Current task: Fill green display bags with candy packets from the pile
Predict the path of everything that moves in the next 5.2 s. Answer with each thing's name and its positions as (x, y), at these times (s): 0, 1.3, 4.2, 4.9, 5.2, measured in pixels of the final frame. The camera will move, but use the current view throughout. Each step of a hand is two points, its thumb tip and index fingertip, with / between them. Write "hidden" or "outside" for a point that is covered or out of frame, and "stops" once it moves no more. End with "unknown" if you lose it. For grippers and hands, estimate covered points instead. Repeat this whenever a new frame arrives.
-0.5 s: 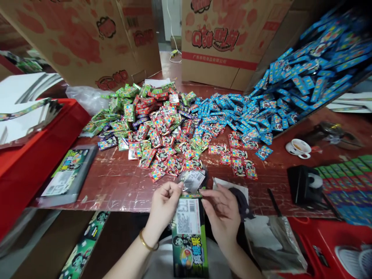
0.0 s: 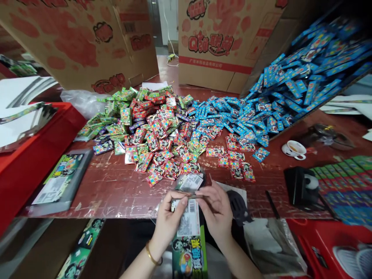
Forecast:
green display bag: (188, 188) (188, 188) (188, 188) (188, 188) (186, 202)
left hand: (188, 200)/(187, 201) (195, 199)/(190, 199) (186, 202)/(189, 189) (190, 207)/(190, 188) (186, 207)/(184, 188)
right hand: (202, 201)/(214, 184) (206, 200)/(204, 185) (342, 174)/(345, 166) (188, 178)/(190, 174) (187, 173)/(190, 168)

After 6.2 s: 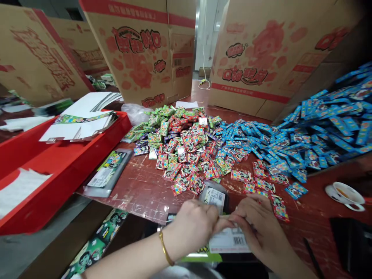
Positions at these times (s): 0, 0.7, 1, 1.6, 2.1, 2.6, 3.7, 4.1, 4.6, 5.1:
green display bag: (210, 240) (203, 224) (206, 214) (202, 193) (198, 203) (209, 200) (185, 205) (185, 208) (199, 219) (183, 212)
green candy packet: hidden hidden hidden hidden hidden hidden (224, 164) (237, 170) (230, 204) hidden
left hand: (230, 225)/(214, 222) (220, 211)/(206, 213) (221, 196)/(215, 204) (221, 167)/(213, 171) (201, 182)/(198, 188) (213, 193)/(204, 181) (189, 186)/(189, 191) (194, 188)/(193, 195) (208, 198)/(208, 207) (192, 190)/(192, 196)
right hand: (235, 216)/(237, 226) (230, 199)/(226, 194) (234, 191)/(231, 199) (207, 223)/(203, 220) (224, 201)/(219, 185) (221, 192)/(222, 180) (220, 166)/(225, 161) (237, 170)/(241, 158) (224, 188)/(222, 195) (236, 182)/(233, 184)

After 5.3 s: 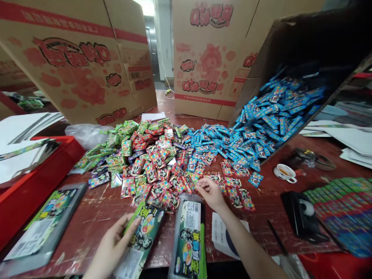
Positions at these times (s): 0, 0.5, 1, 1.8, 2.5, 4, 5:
green display bag: (141, 239) (148, 238) (157, 238) (166, 251) (170, 248) (158, 217) (180, 242)
red candy packet: hidden (191, 182) (201, 192) (196, 215) (191, 209) hidden hidden
dark purple candy packet: hidden hidden hidden hidden hidden (188, 158) (202, 210)
left hand: (143, 222)/(143, 219) (150, 222)/(152, 216) (160, 219)/(162, 217) (173, 228)/(179, 222) (175, 225)/(181, 215) (151, 206)/(157, 211) (186, 218)/(188, 220)
right hand: (197, 185)/(198, 184) (190, 188)/(189, 172) (205, 192)/(205, 184) (196, 218)/(195, 209) (191, 219)/(191, 211) (189, 152)/(190, 156) (196, 198)/(196, 202)

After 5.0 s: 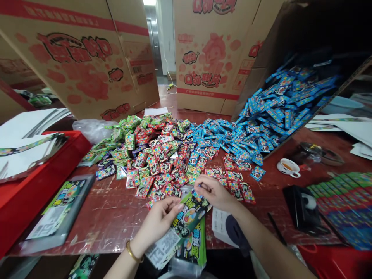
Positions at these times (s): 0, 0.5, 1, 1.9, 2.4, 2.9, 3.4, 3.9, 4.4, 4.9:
green display bag: (180, 227) (171, 215) (169, 210) (181, 226) (173, 272) (176, 277) (176, 272) (181, 265) (191, 261) (203, 245)
blue candy packet: hidden (194, 156) (200, 153) (183, 182) (166, 227) (172, 224) (175, 225) (173, 222) hidden hidden
left hand: (185, 206)/(188, 208) (174, 192)/(176, 193) (169, 190)/(169, 195) (176, 205)/(177, 209) (164, 237)/(156, 216) (174, 242)/(163, 216) (170, 239)/(165, 225) (170, 229)/(162, 225) (176, 221)/(175, 223) (206, 211)/(200, 206)
right hand: (196, 188)/(196, 192) (197, 163)/(194, 163) (201, 153)/(197, 145) (189, 190)/(187, 184) (174, 223)/(171, 223) (171, 240)/(164, 230) (174, 228)/(170, 227) (182, 224)/(181, 217) (188, 217)/(189, 218) (233, 201)/(230, 195)

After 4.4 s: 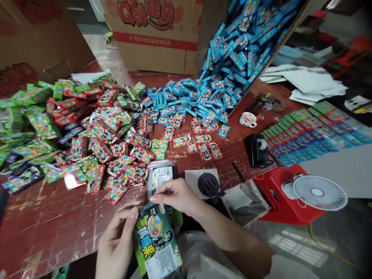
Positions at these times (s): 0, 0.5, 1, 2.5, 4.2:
green display bag: (157, 243) (169, 222) (187, 216) (177, 209) (151, 270)
left hand: (135, 211)/(137, 211) (169, 187)/(163, 184) (196, 181)/(192, 179) (183, 158)/(185, 166) (155, 236)/(135, 218)
right hand: (147, 202)/(151, 201) (199, 167)/(196, 161) (205, 169)/(202, 168) (190, 163)/(189, 151) (158, 204)/(161, 179)

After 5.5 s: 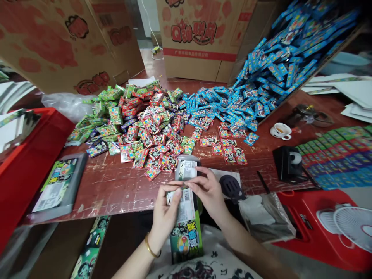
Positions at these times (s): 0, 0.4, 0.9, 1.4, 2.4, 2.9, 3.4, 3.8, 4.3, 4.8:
green display bag: (185, 225) (189, 222) (192, 222) (193, 222) (303, 130) outside hidden hidden hidden hidden
green display bag: (188, 177) (188, 177) (188, 177) (188, 177) (188, 177) (188, 177) (188, 177) (189, 186) (180, 196) (193, 219)
left hand: (180, 191)/(178, 191) (191, 190)/(186, 186) (186, 186)/(190, 182) (186, 186)/(191, 183) unknown
right hand: (190, 186)/(196, 172) (194, 173)/(195, 176) (195, 184)/(196, 187) (195, 186)/(195, 186) (309, 148)/(304, 130) (370, 145)/outside (276, 142)/(270, 142) (178, 156)/(179, 156) (178, 180)/(178, 185) (200, 190)/(204, 191)

